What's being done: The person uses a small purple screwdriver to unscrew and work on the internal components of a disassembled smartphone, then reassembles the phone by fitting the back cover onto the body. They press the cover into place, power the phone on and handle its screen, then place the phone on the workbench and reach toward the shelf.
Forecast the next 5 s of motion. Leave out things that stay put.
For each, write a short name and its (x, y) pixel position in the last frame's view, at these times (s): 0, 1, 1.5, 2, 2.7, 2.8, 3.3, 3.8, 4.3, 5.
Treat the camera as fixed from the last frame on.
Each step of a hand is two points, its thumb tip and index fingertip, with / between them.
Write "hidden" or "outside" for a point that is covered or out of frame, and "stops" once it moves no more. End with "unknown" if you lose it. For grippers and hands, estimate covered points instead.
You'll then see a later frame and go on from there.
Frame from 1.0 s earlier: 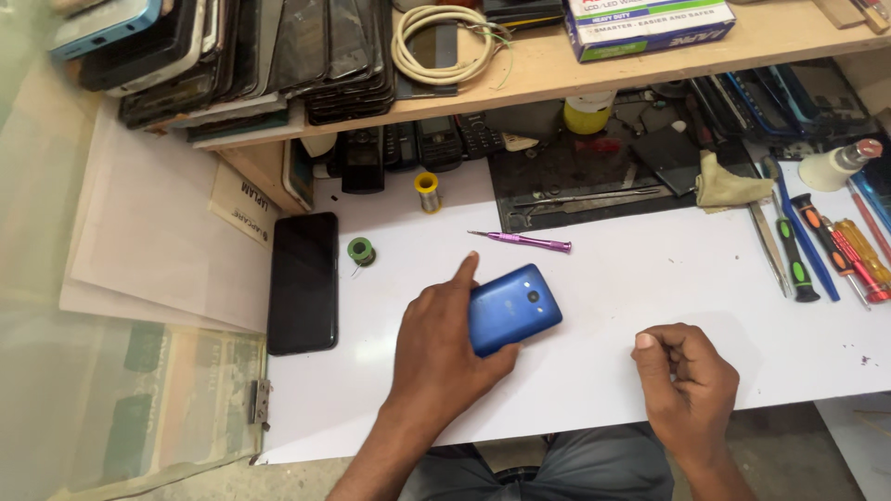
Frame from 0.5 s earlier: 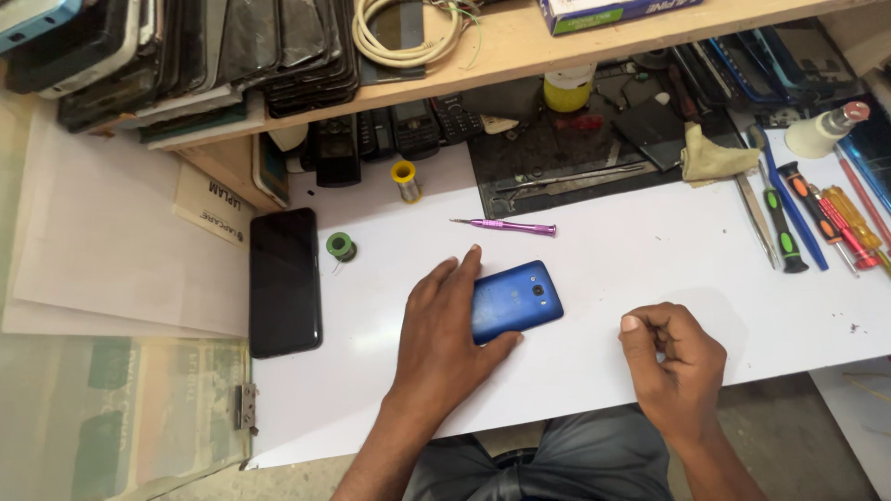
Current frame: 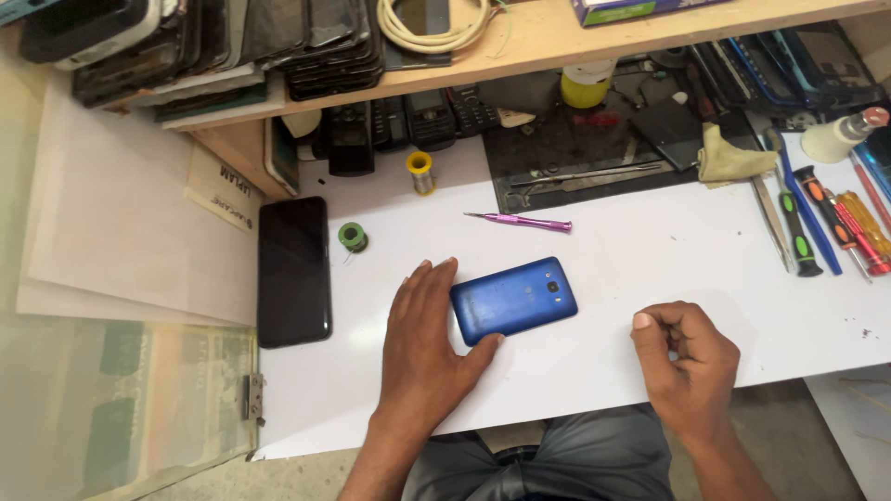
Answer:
blue LG smartphone: (514, 299) (519, 305) (582, 308) (606, 298) (548, 284) (555, 293) (588, 308) (582, 307) (580, 304) (548, 308)
left hand: (493, 339)/(449, 263) (506, 332)/(491, 298) (556, 342)/(550, 312) (583, 339)/(578, 305) (531, 334)/(526, 300) (540, 342)/(534, 311) (568, 364)/(564, 327) (572, 369)/(563, 326) (585, 376)/(567, 331) (569, 369)/(551, 334)
right hand: (641, 318)/(643, 322) (652, 317)/(653, 320) (653, 318)/(651, 320) (626, 343)/(630, 342) (635, 340)/(628, 339) (631, 349)/(625, 344) (614, 367)/(624, 372) (613, 362)/(627, 372) (618, 356)/(613, 327) (583, 370)/(586, 326)

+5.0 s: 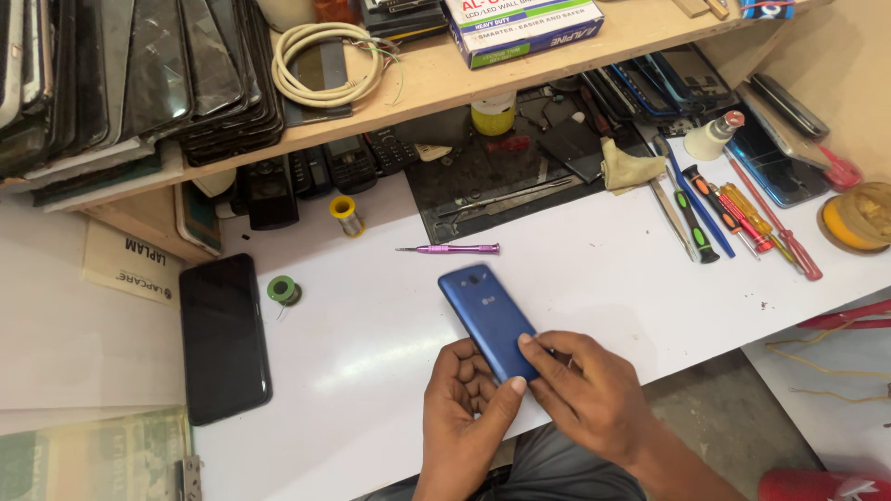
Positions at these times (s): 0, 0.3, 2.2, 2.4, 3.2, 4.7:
blue LG smartphone: (491, 324) (535, 300) hidden hidden hidden hidden
left hand: (519, 380)/(498, 348) (514, 380)/(502, 349) (509, 370)/(509, 357) (504, 371)/(506, 358) (498, 372)/(497, 359) (514, 378)/(511, 364)
right hand: (532, 379)/(526, 336) (584, 319)/(582, 306) (575, 64)/outside unknown

